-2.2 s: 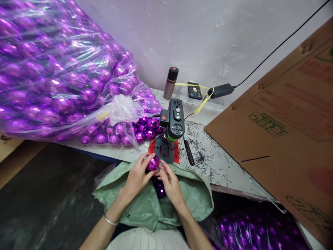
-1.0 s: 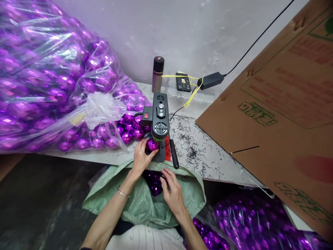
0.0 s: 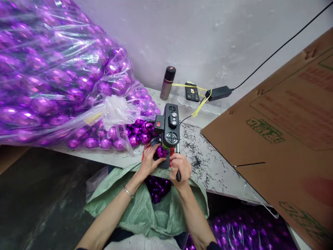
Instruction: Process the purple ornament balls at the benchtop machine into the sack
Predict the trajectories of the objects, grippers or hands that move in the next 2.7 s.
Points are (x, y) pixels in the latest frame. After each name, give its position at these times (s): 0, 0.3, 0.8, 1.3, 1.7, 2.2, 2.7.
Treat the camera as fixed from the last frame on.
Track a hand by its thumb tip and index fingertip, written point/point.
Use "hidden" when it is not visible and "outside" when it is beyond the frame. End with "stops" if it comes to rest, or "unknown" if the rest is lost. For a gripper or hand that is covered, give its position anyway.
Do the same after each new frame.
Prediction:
purple faceted ornament ball: (162, 151) (163, 152) (163, 151) (162, 151) (165, 179) hidden hidden
purple faceted ornament ball: hidden hidden hidden hidden (135, 141) (137, 140) (147, 156)
black drill press lever handle: (178, 171) (177, 171) (177, 172) (181, 173) (183, 171) (184, 173) (187, 169)
left hand: (165, 157)/(161, 145) (165, 157)/(161, 145) (165, 156)/(161, 145) (166, 156)/(161, 144) (157, 172)/(151, 153) (140, 144)/(136, 133) (148, 154)/(148, 148)
right hand: (175, 163)/(169, 166) (174, 164)/(168, 166) (175, 165)/(169, 167) (180, 160)/(172, 165) (181, 155)/(173, 165) (179, 158)/(172, 166) (182, 154)/(174, 164)

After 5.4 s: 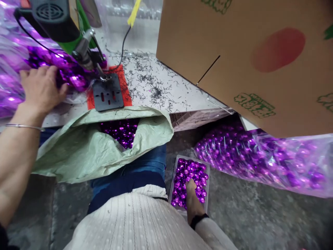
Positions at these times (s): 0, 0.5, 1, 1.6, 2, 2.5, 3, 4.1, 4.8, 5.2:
purple faceted ornament ball: hidden (60, 76) (81, 97) (102, 93) (112, 94) (108, 94) (109, 94) (109, 123) hidden hidden
purple faceted ornament ball: hidden hidden (74, 83) (74, 83) (74, 83) (74, 83) (74, 83) (74, 83) (76, 85) (96, 94)
black drill press lever handle: hidden (82, 53) (82, 53) (82, 53) (82, 53) (84, 66) (99, 86) (87, 68) (79, 55) (78, 53)
left hand: (69, 85)/(56, 69) (67, 85)/(54, 67) (75, 93)/(85, 96) (106, 93)/(100, 90) (116, 98)/(106, 88) (115, 98)/(106, 87) (115, 97)/(105, 87) (86, 92)/(81, 81) (84, 88)/(77, 80) (100, 95)/(93, 92)

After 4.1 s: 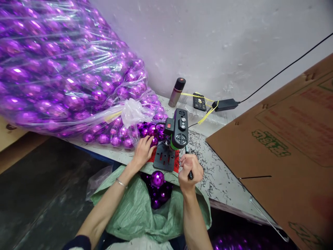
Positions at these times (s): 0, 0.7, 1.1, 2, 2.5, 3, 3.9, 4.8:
purple faceted ornament ball: (153, 141) (153, 143) (160, 153) (167, 154) (167, 154) (167, 155) hidden hidden
purple faceted ornament ball: hidden (153, 142) (153, 142) (153, 142) (153, 142) (153, 142) (150, 149) (165, 154)
black drill press lever handle: (190, 171) (194, 168) (194, 168) (184, 173) (183, 173) (193, 170) stops
left hand: (154, 147)/(155, 139) (157, 147)/(153, 138) (163, 155)/(157, 148) (171, 159)/(166, 148) (171, 159)/(166, 148) (171, 161)/(167, 149) (153, 149)/(150, 138) (167, 159)/(165, 147)
right hand: (188, 161)/(181, 169) (189, 157)/(183, 166) (189, 156)/(183, 164) (182, 167)/(176, 170) (183, 169)/(176, 171) (189, 159)/(181, 168) stops

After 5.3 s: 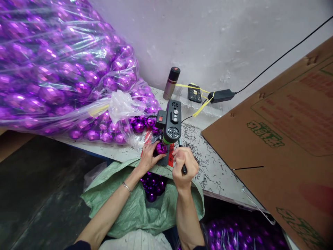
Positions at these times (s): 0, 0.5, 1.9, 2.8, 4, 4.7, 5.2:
purple faceted ornament ball: (162, 148) (162, 148) (148, 192) hidden hidden hidden hidden
purple faceted ornament ball: hidden hidden hidden (145, 147) (163, 148) stops
black drill press lever handle: (184, 165) (176, 168) (179, 167) (181, 166) (182, 165) (182, 166) (176, 168)
left hand: (164, 154)/(159, 141) (164, 154)/(160, 142) (143, 139)/(144, 130) (142, 142)/(146, 138) (164, 152)/(161, 141) stops
right hand: (180, 154)/(172, 161) (174, 160)/(168, 165) (177, 156)/(170, 165) (177, 156)/(170, 164) (178, 155)/(171, 162) (178, 155)/(171, 163) (174, 162)/(168, 165)

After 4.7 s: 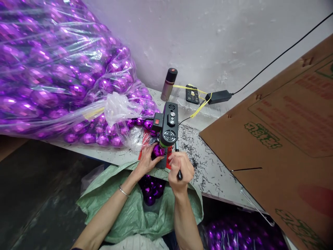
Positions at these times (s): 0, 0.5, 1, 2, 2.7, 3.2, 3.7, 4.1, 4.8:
purple faceted ornament ball: (159, 151) (158, 151) (157, 151) (142, 197) hidden hidden hidden hidden hidden
purple faceted ornament ball: (148, 125) (148, 125) (148, 125) hidden (148, 130) (140, 148) (155, 153) (158, 153) (159, 151)
black drill press lever handle: (179, 170) (173, 172) (172, 172) (176, 170) (176, 171) (180, 168) (182, 167) (181, 167) (173, 172)
left hand: (161, 155)/(158, 143) (162, 155)/(158, 144) (162, 156)/(158, 144) (147, 130)/(151, 126) (154, 135)/(150, 129) (141, 144)/(143, 139) (158, 156)/(155, 145) (161, 156)/(160, 144) (162, 156)/(159, 143)
right hand: (175, 159)/(168, 167) (172, 165)/(165, 168) (172, 167)/(164, 168) (174, 160)/(167, 169) (174, 161)/(167, 169) (176, 156)/(169, 165) (177, 154)/(170, 164) (177, 155)/(169, 162) (172, 163)/(165, 167)

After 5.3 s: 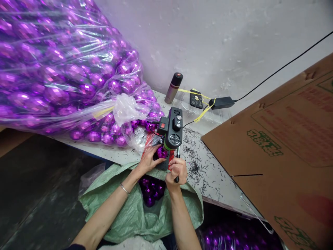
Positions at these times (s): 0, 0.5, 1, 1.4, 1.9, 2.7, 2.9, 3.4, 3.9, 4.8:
purple faceted ornament ball: (162, 152) (162, 152) (162, 152) (162, 187) hidden hidden hidden hidden hidden hidden
purple faceted ornament ball: hidden hidden hidden (142, 123) (146, 129) (159, 152) (159, 151) (161, 151) (155, 150) (162, 152)
black drill press lever handle: (177, 174) (176, 174) (186, 170) (182, 172) stops
left hand: (165, 159)/(162, 145) (165, 158)/(162, 146) (164, 160)/(161, 146) (154, 157)/(153, 143) (152, 132)/(146, 124) (162, 157)/(158, 146) (161, 156)/(159, 145) (163, 157)/(161, 145) (157, 154)/(155, 143) (164, 157)/(161, 145)
right hand: (176, 167)/(168, 169) (176, 168)/(169, 170) (183, 159)/(175, 168) (181, 161)/(173, 169) (180, 161)/(172, 170) (181, 160)/(173, 167) stops

